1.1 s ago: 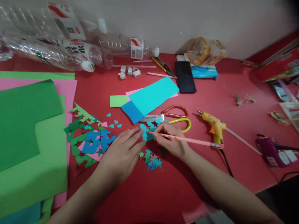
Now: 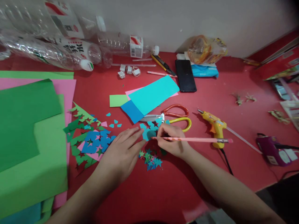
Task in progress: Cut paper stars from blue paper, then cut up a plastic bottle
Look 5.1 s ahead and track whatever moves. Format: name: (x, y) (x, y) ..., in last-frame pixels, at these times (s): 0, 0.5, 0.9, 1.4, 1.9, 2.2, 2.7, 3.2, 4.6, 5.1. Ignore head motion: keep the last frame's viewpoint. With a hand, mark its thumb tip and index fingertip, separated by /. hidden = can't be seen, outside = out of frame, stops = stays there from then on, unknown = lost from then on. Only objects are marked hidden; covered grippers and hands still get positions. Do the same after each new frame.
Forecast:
pink pencil: (192, 139) (189, 140) (184, 143) (188, 143) (193, 142) (193, 143) (191, 147) (189, 149) (196, 158) (172, 183)
turquoise paper with star cutouts: (153, 129) (153, 129) (153, 129) (153, 129) (153, 129) (153, 129) (153, 129) (153, 129) (99, 114) (117, 118)
left hand: (137, 148)/(146, 142) (138, 148)/(146, 142) (139, 148)/(146, 142) (138, 147)/(146, 142) (138, 148)/(146, 142) (138, 147)/(145, 142) (138, 148)/(146, 143) (138, 148)/(146, 142) (101, 130)/(101, 131) (117, 132)/(118, 132)
right hand: (159, 138)/(162, 141) (156, 136)/(158, 141) (152, 136)/(155, 141) (156, 134)/(159, 140) (160, 134)/(162, 139) (160, 135)/(163, 139) (156, 138)/(159, 143) (155, 141)/(156, 145) (172, 123)/(170, 126) (176, 120)/(170, 117)

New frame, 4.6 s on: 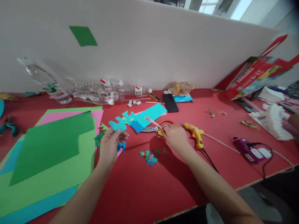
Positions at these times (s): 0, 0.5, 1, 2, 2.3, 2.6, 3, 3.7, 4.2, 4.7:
pink pencil: (156, 124) (150, 132) stops
turquoise paper with star cutouts: (122, 122) (130, 125) (124, 118) (129, 124) (131, 109) (128, 103) (145, 112) (142, 113) stops
scissors with yellow and red handles: (157, 129) (158, 129) (165, 124) (155, 133) (158, 137) (158, 137) (157, 140) stops
left hand: (123, 130)/(122, 132) (129, 133)/(129, 134) (126, 129)/(125, 128) (130, 132)/(129, 131) (130, 120)/(130, 119) (127, 115)/(125, 118) (139, 121)/(138, 124) (138, 122)/(140, 131) stops
right hand: (162, 130)/(161, 133) (167, 130)/(163, 128) (170, 128)/(169, 125) (158, 137)/(159, 134) (155, 145)/(162, 142) (155, 144)/(162, 147) (153, 146)/(159, 151) (153, 146)/(158, 154) stops

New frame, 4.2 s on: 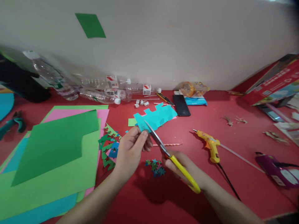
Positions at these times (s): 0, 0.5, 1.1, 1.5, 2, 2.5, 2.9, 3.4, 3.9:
turquoise paper with star cutouts: (152, 118) (152, 118) (150, 118) (150, 119) (151, 118) (150, 118) (145, 116) (146, 116) (143, 115)
left hand: (147, 131)/(149, 141) (146, 132)/(148, 141) (146, 132)/(148, 142) (146, 131)/(148, 141) (147, 131)/(149, 141) (143, 131)/(143, 135) (146, 132)/(147, 138) (145, 132)/(144, 140) (146, 132)/(147, 141)
right hand: (165, 162)/(171, 169) (165, 162)/(169, 170) (164, 161)/(171, 170) (164, 161)/(171, 169) (165, 161)/(171, 168) (168, 163)/(172, 169) (168, 164)/(169, 172) (168, 163)/(171, 170) (162, 164)/(167, 175)

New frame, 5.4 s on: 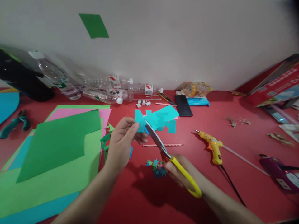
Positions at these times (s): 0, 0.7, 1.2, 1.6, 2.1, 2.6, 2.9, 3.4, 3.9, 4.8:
turquoise paper with star cutouts: (154, 123) (152, 125) (152, 125) (144, 123) (151, 117) (152, 120) (153, 120) (155, 121) (153, 123) (159, 119)
scissors with yellow and red handles: (168, 155) (167, 155) (167, 154) (163, 153) (170, 149) (168, 148) (167, 149) (169, 151) (168, 152) (170, 150)
left hand: (140, 125)/(137, 126) (141, 127)/(141, 133) (139, 126)/(139, 132) (128, 123)/(128, 129) (137, 117)/(136, 124) (140, 120)/(138, 127) (141, 119)/(138, 126) (143, 121)/(139, 128) (142, 123)/(139, 130) (145, 122)/(143, 129)
right hand: (164, 163)/(172, 174) (166, 164)/(171, 172) (166, 164)/(171, 172) (161, 163)/(168, 173) (168, 159)/(175, 167) (167, 157)/(173, 166) (165, 156)/(172, 166) (167, 160)/(178, 172) (167, 161)/(175, 171) (172, 157)/(172, 170)

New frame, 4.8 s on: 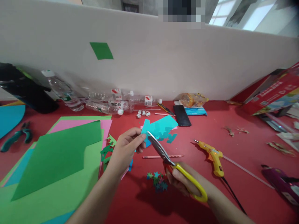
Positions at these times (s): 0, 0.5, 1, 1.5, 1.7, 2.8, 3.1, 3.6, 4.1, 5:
turquoise paper with star cutouts: (159, 131) (157, 136) (157, 137) (157, 134) (158, 129) (160, 128) (160, 129) (154, 131) (147, 133) (147, 134)
left hand: (146, 135)/(144, 141) (146, 138)/(142, 144) (144, 139)/(141, 144) (145, 138)/(142, 144) (148, 136)/(146, 145) (150, 137)/(148, 147) (150, 138)/(147, 147) (145, 135)/(145, 139) (144, 135)/(144, 142) (147, 135)/(146, 143)

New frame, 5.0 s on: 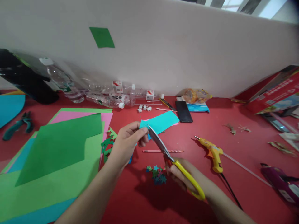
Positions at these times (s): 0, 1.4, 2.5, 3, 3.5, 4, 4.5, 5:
turquoise paper with star cutouts: (148, 128) (147, 129) (147, 131) (149, 132) (152, 133) stops

